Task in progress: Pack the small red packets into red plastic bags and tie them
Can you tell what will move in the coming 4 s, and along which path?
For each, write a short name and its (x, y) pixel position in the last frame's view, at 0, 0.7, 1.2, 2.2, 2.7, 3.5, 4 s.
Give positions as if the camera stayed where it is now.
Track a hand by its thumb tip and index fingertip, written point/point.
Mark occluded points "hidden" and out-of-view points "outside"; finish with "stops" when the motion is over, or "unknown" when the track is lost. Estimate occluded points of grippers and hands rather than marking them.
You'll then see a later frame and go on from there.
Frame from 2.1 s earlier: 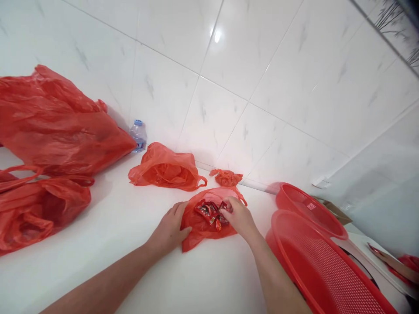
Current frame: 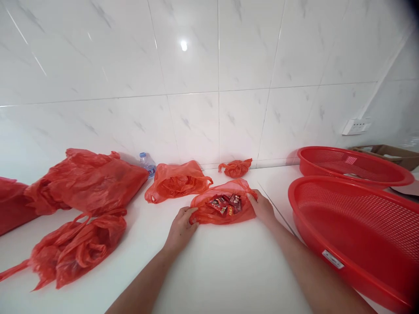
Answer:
red plastic bag: (224, 206) (224, 206) (215, 190) (213, 205) (211, 196) (214, 207) (213, 212)
left hand: (196, 223)/(199, 210) (189, 218)/(194, 207) (169, 158)/(170, 153) (199, 193)/(195, 191) (194, 189)/(187, 179) (197, 196)/(202, 193) (199, 199)/(195, 197)
right hand: (249, 194)/(249, 192) (253, 192)/(252, 188) (260, 145)/(258, 150) (222, 194)/(216, 184) (225, 186)/(223, 172) (228, 181)/(218, 184) (222, 187)/(219, 190)

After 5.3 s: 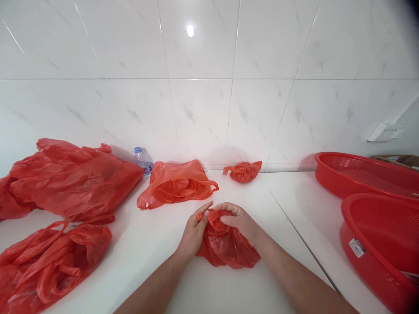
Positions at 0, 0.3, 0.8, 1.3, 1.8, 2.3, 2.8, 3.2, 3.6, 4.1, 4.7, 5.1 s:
red plastic bag: (226, 243) (227, 244) (233, 242) (240, 237) (253, 249) (215, 267) (38, 247) (55, 249) (46, 249) stops
red plastic bag of spare bags: (177, 184) (177, 184) (177, 184) (177, 184) (177, 184) (177, 184) (177, 184) (177, 184) (177, 184) (181, 184) (195, 202) (197, 196)
left hand: (209, 210)/(213, 203) (215, 215)/(219, 215) (215, 225)/(214, 228) (230, 253)/(234, 259) (251, 275)/(248, 244) (191, 255)/(207, 247) outside (45, 260)/(35, 241) (123, 237)/(129, 225) (177, 211)/(179, 205) (196, 240)/(204, 226) (190, 208)/(186, 198)
right hand: (221, 219)/(217, 209) (222, 216)/(221, 214) (230, 213)/(225, 207) (243, 200)/(243, 196) (242, 202)/(241, 201) (231, 209)/(230, 208) (230, 212)/(229, 210) (230, 212)/(229, 211) (230, 210)/(227, 212) (231, 211)/(227, 212) (213, 225)/(206, 218) (239, 200)/(237, 199)

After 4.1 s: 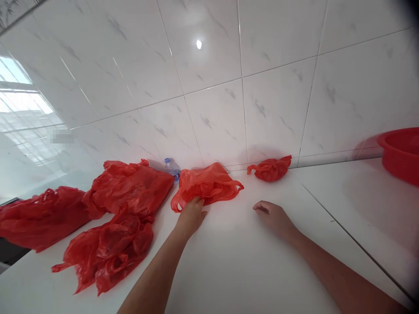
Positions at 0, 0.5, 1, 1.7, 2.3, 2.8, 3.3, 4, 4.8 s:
red plastic bag of spare bags: (206, 186) (219, 201) (222, 196) (205, 185) (208, 190) stops
red plastic bag: hidden hidden hidden (276, 231) (269, 213) (263, 227) (248, 227) (269, 262) (261, 235)
left hand: (205, 211)/(207, 206) (225, 238)/(231, 225) (216, 208)/(212, 199) (213, 197)/(205, 188) (239, 221)/(243, 224) (245, 226)/(244, 227) (200, 219)/(198, 211) (237, 245)/(256, 236) (231, 233)/(231, 220)
right hand: (259, 210)/(255, 212) (241, 225)/(233, 218) (266, 199)/(264, 198) (308, 198)/(303, 199) (309, 204)/(312, 200) (274, 233)/(267, 234) (272, 227)/(274, 224) (284, 250)/(256, 230) (288, 202)/(281, 204)

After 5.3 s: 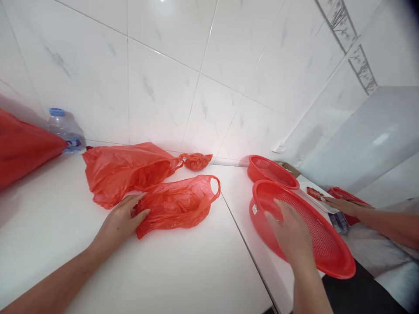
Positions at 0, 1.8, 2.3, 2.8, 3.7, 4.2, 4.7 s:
red and white packets: hidden hidden (261, 201) (193, 195) (173, 212) stops
right hand: (268, 212)/(273, 201) (260, 216)/(256, 214) (262, 207)/(258, 199) (199, 203)/(187, 186) unknown

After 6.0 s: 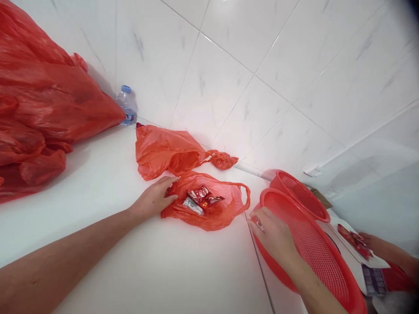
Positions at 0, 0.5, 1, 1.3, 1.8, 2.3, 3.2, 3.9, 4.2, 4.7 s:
red plastic bag: (204, 202) (207, 204) (227, 189) (218, 193) (199, 191) (207, 185) (204, 199) (205, 198) (205, 199) (209, 202)
left hand: (177, 194)/(180, 178) (180, 187)/(182, 169) (217, 123)/(214, 98) (211, 136)/(211, 109) (179, 202)/(183, 166) (209, 164)/(203, 160) (208, 172)/(202, 175) (203, 171)/(204, 174) (201, 168)/(202, 171) (212, 187)/(220, 186)
right hand: (252, 219)/(252, 218) (242, 207)/(250, 197) (291, 162)/(285, 165) (276, 171)/(271, 170) (233, 190)/(235, 169) (231, 169)/(226, 164) (210, 181)/(203, 172) (220, 175)/(205, 175) (207, 186)/(204, 171) (210, 182)/(210, 184)

